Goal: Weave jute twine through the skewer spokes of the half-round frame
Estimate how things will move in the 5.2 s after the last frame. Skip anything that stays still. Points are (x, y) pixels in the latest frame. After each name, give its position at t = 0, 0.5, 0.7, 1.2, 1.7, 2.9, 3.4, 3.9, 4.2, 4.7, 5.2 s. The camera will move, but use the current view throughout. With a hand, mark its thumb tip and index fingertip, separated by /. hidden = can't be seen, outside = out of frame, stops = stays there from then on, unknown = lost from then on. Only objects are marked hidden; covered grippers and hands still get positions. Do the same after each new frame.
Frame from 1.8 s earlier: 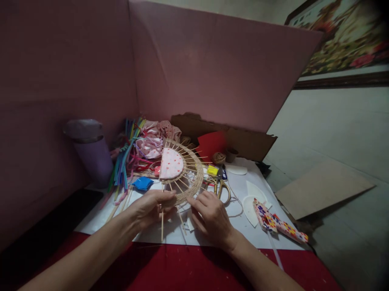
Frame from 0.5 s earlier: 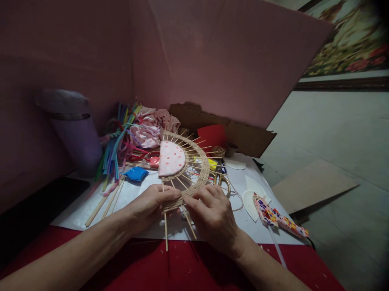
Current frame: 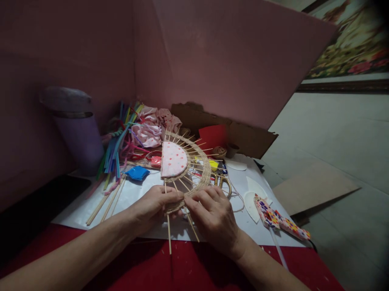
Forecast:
floral hot glue gun: (275, 218) (275, 218) (275, 218) (275, 218) (275, 218) (275, 218) (276, 217) (278, 214) (278, 208) (301, 199) (299, 196)
white paper half-circle: (250, 207) (250, 207) (250, 207) (250, 207) (250, 207) (250, 207) (250, 207) (259, 208) (256, 207) (266, 219) (268, 225)
left hand: (187, 195)/(184, 202) (188, 196)/(184, 204) (189, 196)/(184, 205) (189, 208)/(186, 208) (186, 205)/(187, 208) (189, 203)/(185, 207) stops
right hand: (190, 206)/(184, 200) (189, 207)/(184, 204) (190, 205)/(186, 204) (190, 203)/(189, 206) (195, 198)/(193, 199) (310, 160)/(306, 159) (297, 232)/(278, 214) (292, 231)/(284, 217) (288, 224)/(281, 212) (305, 212)/(296, 204) (298, 203)/(295, 202)

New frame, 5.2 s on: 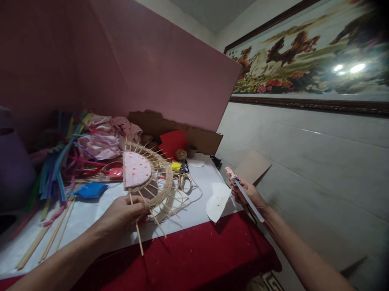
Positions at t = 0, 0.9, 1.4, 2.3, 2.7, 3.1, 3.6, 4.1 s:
floral hot glue gun: (233, 179) (236, 176) (232, 176) (245, 171) (264, 170) (250, 187) (230, 213) (206, 245)
white paper half-circle: (216, 206) (224, 198) (217, 198) stops
right hand: (232, 185)/(231, 184) (237, 178)/(231, 177) (231, 178)/(227, 178) (244, 175)/(238, 172) (265, 171)/(252, 167) unknown

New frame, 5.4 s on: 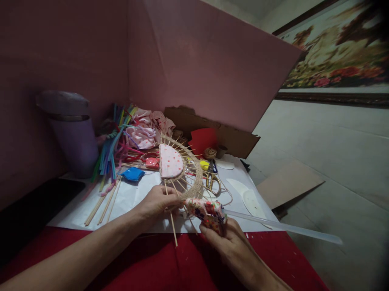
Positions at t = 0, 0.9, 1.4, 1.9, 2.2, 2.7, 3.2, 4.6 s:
floral hot glue gun: (208, 213) (208, 211) (208, 211) (209, 211) (212, 211) (219, 212) (212, 208) (209, 208)
right hand: (203, 223)/(197, 231) (202, 223)/(205, 236) (203, 224)/(208, 237) (203, 224)/(209, 238) (203, 223)/(211, 237) (208, 230)/(209, 234) (202, 215)/(206, 234) (198, 216)/(203, 228)

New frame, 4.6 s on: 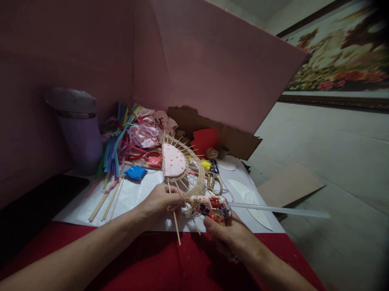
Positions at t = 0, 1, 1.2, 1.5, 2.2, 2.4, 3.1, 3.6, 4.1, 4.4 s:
floral hot glue gun: (213, 208) (216, 209) (227, 204) (237, 192) (273, 216) (265, 212) (270, 218) stops
jute twine strand: (228, 195) (228, 194) (224, 187) (207, 207) (226, 201) (226, 201) (194, 201) (188, 200) stops
left hand: (188, 199)/(186, 203) (189, 198)/(186, 203) (188, 199)/(186, 205) (188, 200)/(185, 203) (190, 198)/(187, 202) (189, 198)/(187, 202) (190, 198)/(185, 203) (187, 190)/(186, 201) (185, 184)/(187, 199) (184, 184)/(187, 199)
right hand: (202, 215)/(205, 227) (204, 217)/(205, 225) (216, 212)/(212, 216) (229, 201)/(219, 204) (273, 221)/(268, 212) (272, 226)/(263, 206) (195, 200)/(192, 196) (191, 196)/(191, 199) (193, 201)/(191, 202) (193, 202)/(191, 203)

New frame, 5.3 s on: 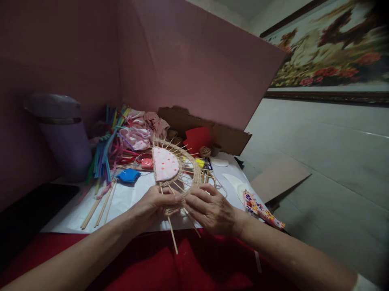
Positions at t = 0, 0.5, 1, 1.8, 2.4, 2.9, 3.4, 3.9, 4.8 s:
jute twine strand: (184, 203) (184, 205) (183, 204) (184, 205) (184, 205) (184, 205) (184, 207) (194, 207) (188, 210)
left hand: (185, 197)/(182, 200) (185, 203)/(182, 200) (184, 204)/(182, 200) (185, 200)/(182, 200) (185, 200)/(183, 199) (185, 200)/(183, 198) (185, 198)/(184, 199) (185, 196)/(184, 197) (177, 182)/(188, 199)
right hand: (190, 211)/(183, 209) (192, 214)/(183, 207) (189, 209)/(183, 205) (190, 209)/(183, 206) (193, 211)/(184, 207) (191, 210)/(185, 207) (192, 210)/(182, 207) (209, 218)/(200, 211) (189, 204)/(179, 214)

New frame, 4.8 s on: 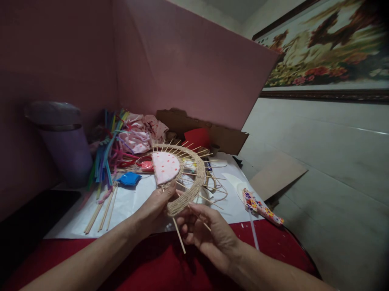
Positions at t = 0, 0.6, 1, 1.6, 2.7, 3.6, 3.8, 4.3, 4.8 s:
jute twine strand: (190, 210) (188, 210) (187, 211) (187, 211) (189, 213) (191, 213) (197, 222) (194, 212) (216, 219)
right hand: (191, 204)/(181, 215) (184, 200)/(177, 208) (184, 203)/(176, 201) (183, 203)/(178, 216) (191, 209)/(187, 215) (193, 211)/(191, 220) (203, 222)/(197, 235) (193, 223)/(185, 205) (223, 202)/(222, 211)

